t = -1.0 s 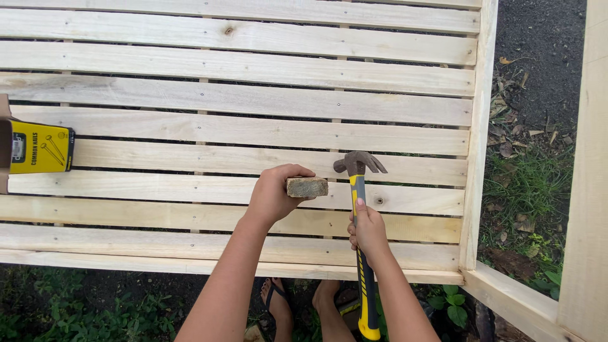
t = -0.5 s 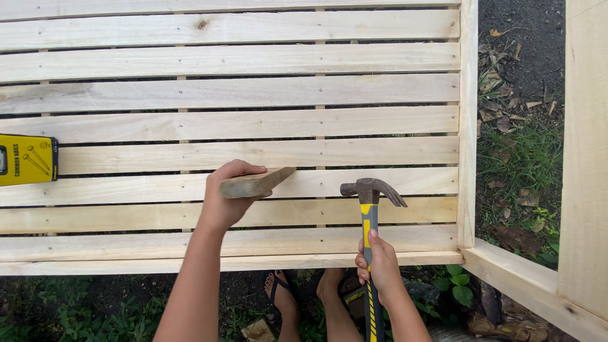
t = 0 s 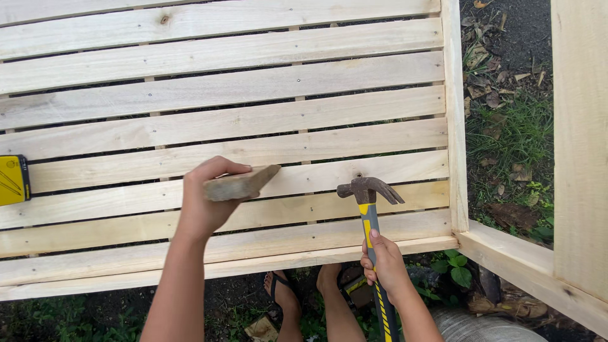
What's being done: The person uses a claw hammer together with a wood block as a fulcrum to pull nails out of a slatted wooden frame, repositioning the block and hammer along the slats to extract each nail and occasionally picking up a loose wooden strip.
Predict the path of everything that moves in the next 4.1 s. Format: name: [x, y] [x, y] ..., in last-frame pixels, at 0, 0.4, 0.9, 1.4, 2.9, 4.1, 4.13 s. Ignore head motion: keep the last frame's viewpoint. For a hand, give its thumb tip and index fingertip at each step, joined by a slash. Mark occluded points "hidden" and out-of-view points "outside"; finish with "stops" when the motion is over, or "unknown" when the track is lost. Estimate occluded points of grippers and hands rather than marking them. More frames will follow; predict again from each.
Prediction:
claw hammer with yellow and gray handle: [371, 226] [364, 224] [343, 255] [279, 297] [410, 272] [363, 240] [360, 239]
tapered wood block: [241, 183] [229, 228] [228, 233] [268, 221] [221, 203] [226, 178] [231, 180]
left hand: [249, 191]/[247, 174] [241, 230]/[233, 214] [235, 239]/[230, 226] [268, 235]/[267, 217] [231, 210]/[220, 193] [237, 185]/[230, 169] [239, 185]/[233, 169]
right hand: [375, 229]/[365, 251] [369, 228]/[355, 249] [349, 263]/[334, 287] [294, 331]/[302, 325] [410, 284]/[396, 298] [363, 255]/[356, 272] [359, 256]/[353, 272]

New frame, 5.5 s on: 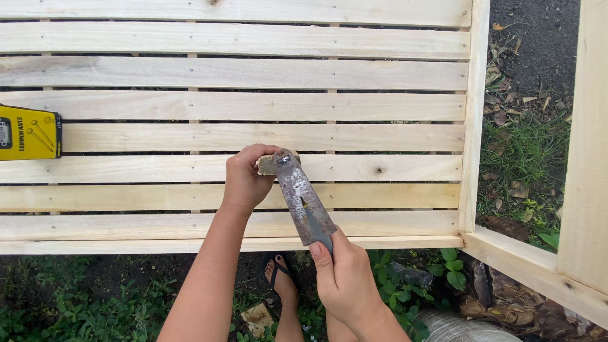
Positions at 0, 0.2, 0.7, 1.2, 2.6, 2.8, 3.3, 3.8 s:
claw hammer with yellow and gray handle: [312, 217] [373, 222] [360, 177] [349, 200] [373, 233] [374, 240] [356, 262] [357, 262]
tapered wood block: [269, 164] [282, 161] [286, 160] [287, 159] [252, 204] [239, 218] [243, 242] [248, 203]
left hand: [280, 166]/[282, 150] [282, 164]/[285, 146] [282, 167]/[286, 147] [287, 163]/[282, 141] [287, 195]/[257, 185] [271, 211]/[242, 204] [272, 233]/[244, 226] [282, 196]/[251, 188]
right hand: [316, 239]/[319, 240] [371, 244]/[355, 250] [355, 193]/[351, 208] [341, 200]/[341, 212] [374, 238]/[359, 252] [375, 245]/[362, 259] [356, 262]/[345, 280] [355, 263]/[346, 282]

